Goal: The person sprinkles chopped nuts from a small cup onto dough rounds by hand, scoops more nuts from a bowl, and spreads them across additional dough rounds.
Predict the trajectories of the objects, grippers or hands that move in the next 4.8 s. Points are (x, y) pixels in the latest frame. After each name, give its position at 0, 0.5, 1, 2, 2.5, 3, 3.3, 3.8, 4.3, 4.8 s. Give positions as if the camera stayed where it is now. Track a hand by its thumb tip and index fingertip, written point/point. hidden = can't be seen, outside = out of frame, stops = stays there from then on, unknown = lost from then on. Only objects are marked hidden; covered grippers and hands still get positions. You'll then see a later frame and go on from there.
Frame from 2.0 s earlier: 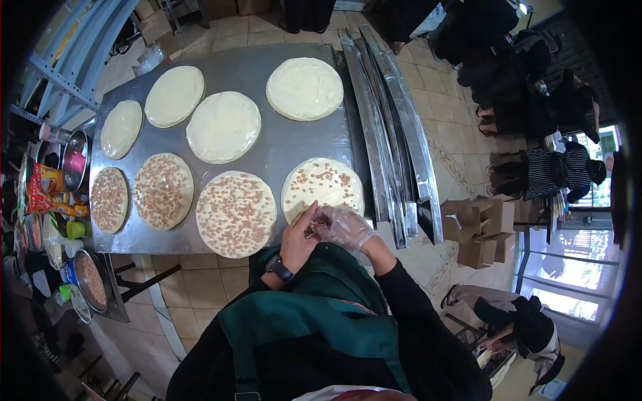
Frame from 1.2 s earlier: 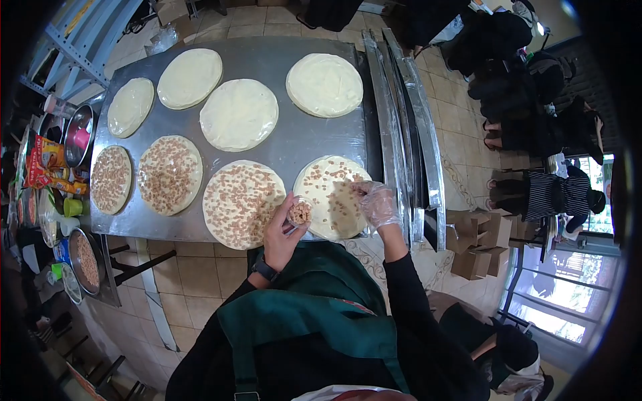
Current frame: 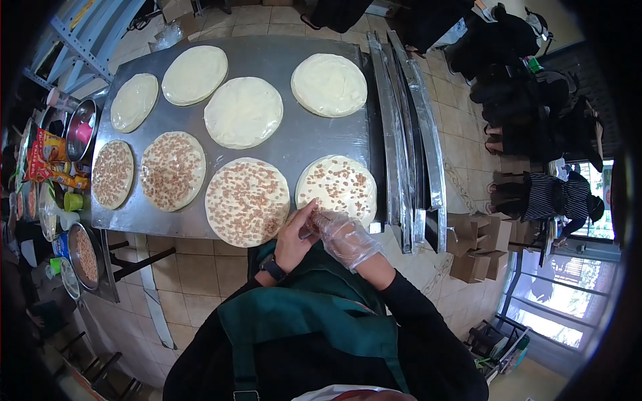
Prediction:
small clear plastic cup: (313, 223) (324, 221) (307, 209) (304, 208) (307, 212) (322, 223) (325, 219) (322, 215) (310, 212) (289, 202)
left hand: (317, 236)/(313, 201) (327, 230)/(326, 197) (314, 222)/(301, 189) (312, 221)/(296, 187) (313, 225)/(301, 192) (328, 232)/(328, 199) (331, 229)/(328, 196) (330, 227)/(322, 195) (316, 226)/(305, 192) (297, 211)/(278, 180)
right hand: (323, 232)/(315, 217) (330, 230)/(327, 219) (348, 221)/(346, 217) (376, 193)/(376, 189) (362, 207)/(359, 198) (332, 228)/(324, 216) (329, 223)/(326, 217) (339, 189)/(336, 185) (348, 167)/(347, 162) (325, 197)/(322, 192)

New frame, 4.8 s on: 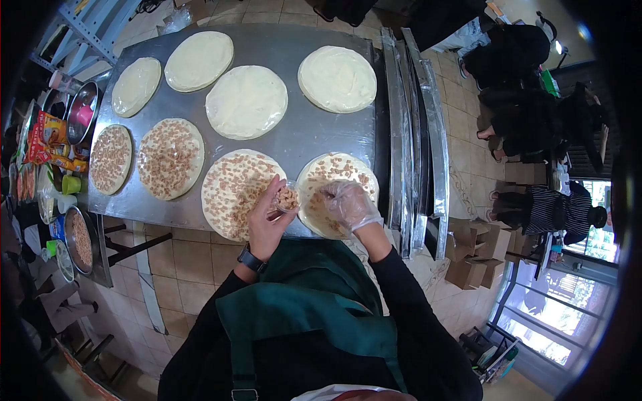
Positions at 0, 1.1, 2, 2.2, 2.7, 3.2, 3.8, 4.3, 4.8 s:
small clear plastic cup: (287, 199) (279, 199) (275, 214) (276, 214) (287, 209) (315, 217) (320, 221) (314, 213) (282, 208)
left hand: (295, 210)/(276, 176) (289, 211)/(270, 176) (286, 226)/(270, 190) (287, 226)/(272, 191) (295, 223)/(281, 188) (315, 231)/(316, 203) (319, 233)/(323, 204) (318, 227)/(312, 199) (292, 221)/(277, 195)
right hand: (324, 196)/(322, 191) (335, 226)/(332, 220) (309, 136)/(308, 134) (317, 169)/(315, 170) (328, 231)/(320, 219) (333, 220)/(332, 205) (328, 222)/(319, 217) (329, 213)/(326, 208) (324, 221)/(322, 217)

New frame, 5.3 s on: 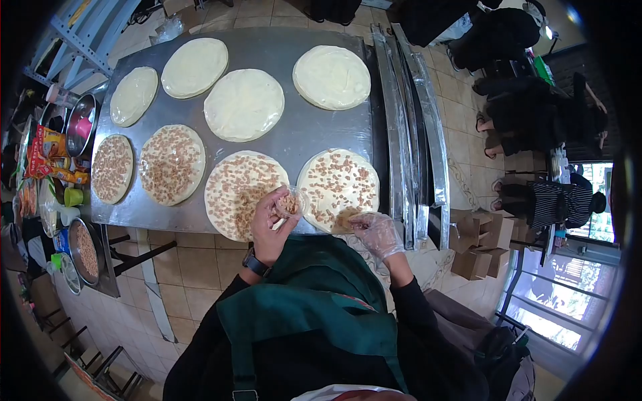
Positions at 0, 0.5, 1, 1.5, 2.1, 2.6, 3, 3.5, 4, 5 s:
small clear plastic cup: (288, 204) (286, 204) (284, 204) (282, 204) (293, 205) (324, 211) (331, 220) (327, 211) (313, 211) (312, 210)
right hand: (354, 227)/(351, 222) (355, 218)/(352, 211) (327, 208)/(321, 200) (327, 211)/(324, 199) (324, 218)/(320, 205) (341, 217)/(335, 202) (334, 228)/(331, 215) (346, 210)/(342, 206) (366, 179)/(365, 174) (377, 190)/(377, 187)

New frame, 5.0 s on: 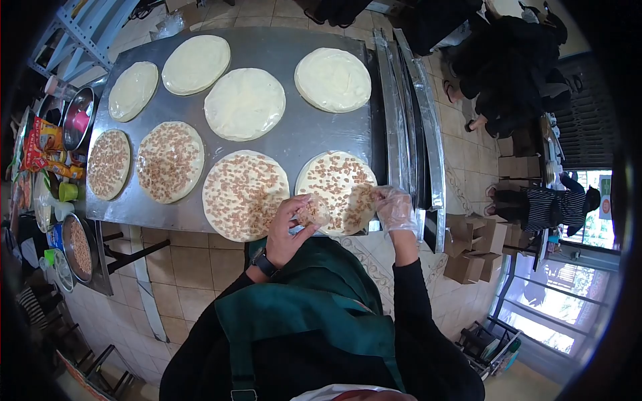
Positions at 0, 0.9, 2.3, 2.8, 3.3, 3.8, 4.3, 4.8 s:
small clear plastic cup: (312, 212) (306, 211) (331, 209) (265, 207) (163, 227) (140, 220) (139, 216) (139, 214)
left hand: (314, 227)/(304, 203) (313, 226)/(300, 203) (337, 224)/(349, 202) (253, 217)/(256, 184) (165, 231)/(153, 231) (141, 210)/(135, 225) (141, 206)/(136, 219) (141, 205)/(137, 217)
right hand: (376, 193)/(375, 190) (364, 212)/(362, 206) (345, 202)/(333, 196) (348, 205)/(344, 196) (331, 209)/(330, 202) (315, 183)/(310, 179) (314, 180)/(310, 174) (347, 194)/(349, 188)

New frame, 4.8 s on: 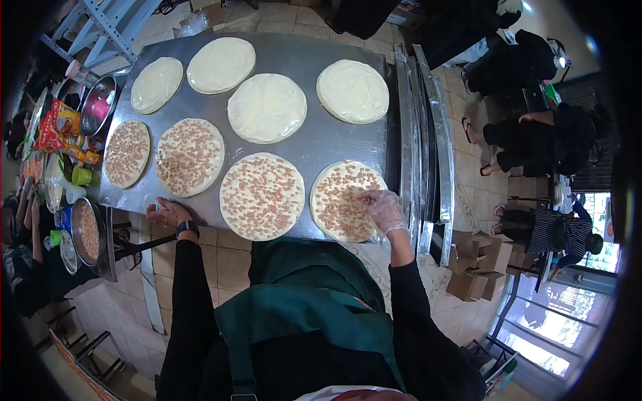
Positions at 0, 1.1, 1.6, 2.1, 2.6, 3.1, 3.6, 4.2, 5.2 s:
right hand: (360, 202)/(362, 197) (389, 219)/(388, 213) (391, 203)/(389, 199) (383, 180)/(380, 174) (370, 171)/(368, 168) (354, 168)/(353, 164) (312, 177)/(312, 173) (307, 175)/(306, 172) (351, 174)/(351, 168)

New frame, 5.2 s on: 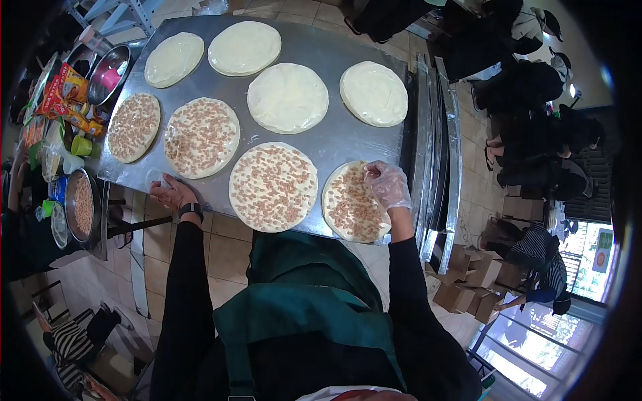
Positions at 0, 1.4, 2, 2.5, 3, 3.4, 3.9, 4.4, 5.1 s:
right hand: (367, 175)/(368, 169) (370, 176)/(371, 172) (372, 169)/(373, 167) (384, 192)/(385, 189) (363, 216)/(367, 213) (352, 221)/(353, 217) (352, 231)/(352, 226) (364, 243)/(362, 236) (371, 249)/(368, 239)

